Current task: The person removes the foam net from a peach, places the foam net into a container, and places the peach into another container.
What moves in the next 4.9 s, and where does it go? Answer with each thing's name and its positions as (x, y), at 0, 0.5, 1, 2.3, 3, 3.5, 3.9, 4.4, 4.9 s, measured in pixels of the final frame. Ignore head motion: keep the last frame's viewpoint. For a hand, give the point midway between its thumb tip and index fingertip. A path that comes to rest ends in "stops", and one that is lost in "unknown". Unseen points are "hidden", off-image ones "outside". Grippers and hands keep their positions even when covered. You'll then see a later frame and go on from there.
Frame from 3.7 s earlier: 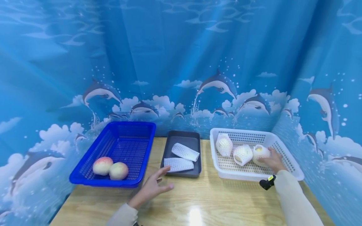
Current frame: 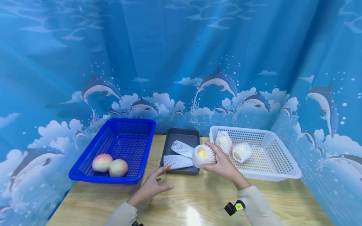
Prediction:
yellow peach: (204, 156) (192, 168) (185, 181) (180, 181) (182, 183) (185, 182) stops
white foam net: (205, 157) (193, 169) (185, 181) (179, 181) (181, 182) (185, 182) stops
right hand: (203, 154) (193, 167) (185, 180) (180, 179) (182, 181) (184, 180) (186, 181) (195, 177) (212, 174)

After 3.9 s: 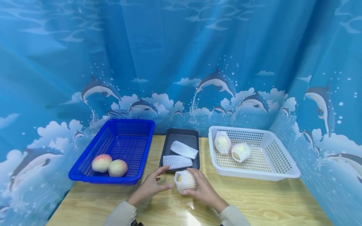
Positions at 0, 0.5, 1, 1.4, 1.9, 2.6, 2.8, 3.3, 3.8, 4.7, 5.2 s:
yellow peach: (186, 182) (186, 183) (186, 183) (186, 183) (186, 183) (186, 183) (186, 183) (186, 183) (185, 182) (190, 172) (191, 164)
white foam net: (186, 182) (186, 183) (186, 183) (186, 183) (186, 183) (186, 183) (186, 183) (185, 183) (184, 182) (189, 172) (190, 164)
left hand: (170, 175) (169, 174) (164, 171) (162, 171) (165, 171) (173, 173) stops
right hand: (185, 180) (194, 176) (210, 174) (217, 175) (213, 176) (200, 179) (196, 180) (189, 182) (185, 182) (191, 173) (191, 163)

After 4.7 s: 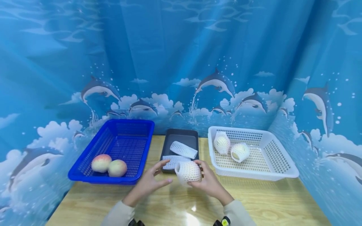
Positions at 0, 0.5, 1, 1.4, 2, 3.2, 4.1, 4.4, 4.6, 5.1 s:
yellow peach: (189, 172) (191, 164) (188, 162) (187, 162) (188, 163) (188, 162) (186, 162) (185, 163) stops
white foam net: (188, 172) (190, 164) (187, 162) (186, 162) (186, 163) (187, 162) (186, 162) stops
left hand: (170, 170) (170, 161) (173, 158) (173, 159) (176, 160) (177, 158) (176, 163) stops
right hand: (190, 173) (191, 163) (188, 160) (187, 162) (187, 162) (189, 158) (190, 159) (190, 160) (189, 160) (189, 164)

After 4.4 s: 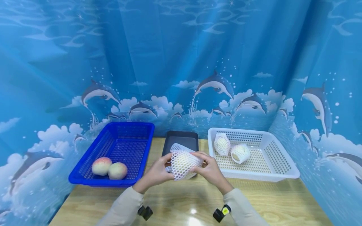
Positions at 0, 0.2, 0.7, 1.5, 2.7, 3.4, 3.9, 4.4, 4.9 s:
yellow peach: (184, 164) (183, 164) (183, 166) (180, 167) (173, 166) (168, 165) (164, 165) (157, 163) (146, 161)
white foam net: (185, 164) (184, 164) (184, 166) (182, 167) (181, 167) (183, 165) (188, 161) (191, 153) (189, 152)
left hand: (176, 166) (177, 166) (176, 167) (177, 169) (170, 166) (169, 164) (164, 163) (156, 162) (145, 158)
right hand: (189, 161) (189, 161) (189, 165) (192, 167) (192, 165) (195, 162) (199, 158) (201, 153) (198, 151)

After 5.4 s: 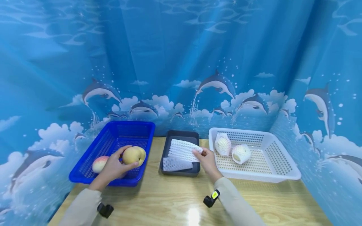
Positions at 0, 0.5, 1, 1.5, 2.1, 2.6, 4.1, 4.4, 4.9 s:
white foam net: (184, 151) (182, 156) (181, 157) (181, 158) stops
left hand: (134, 154) (132, 160) (133, 162) (133, 159) (135, 156) (135, 159) (134, 152) (132, 148) (137, 143)
right hand: (193, 150) (190, 155) (188, 157) (189, 156) (189, 156) (188, 156) (188, 153) (188, 150) (195, 140)

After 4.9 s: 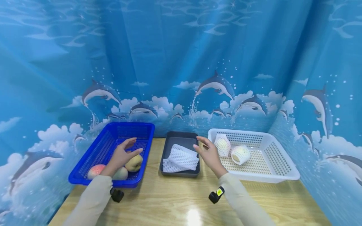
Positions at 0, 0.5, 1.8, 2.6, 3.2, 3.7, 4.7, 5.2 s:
pinkish peach in white foam net: (240, 154) (240, 154) (241, 154) (239, 157) (239, 158) (240, 155) (236, 151) (228, 152)
left hand: (137, 143) (143, 145) (161, 157) (168, 163) (168, 164) (168, 165) (169, 166) (171, 167)
right hand: (195, 141) (215, 137) (245, 152) (240, 155) (240, 157) (240, 153) (236, 150) (228, 149)

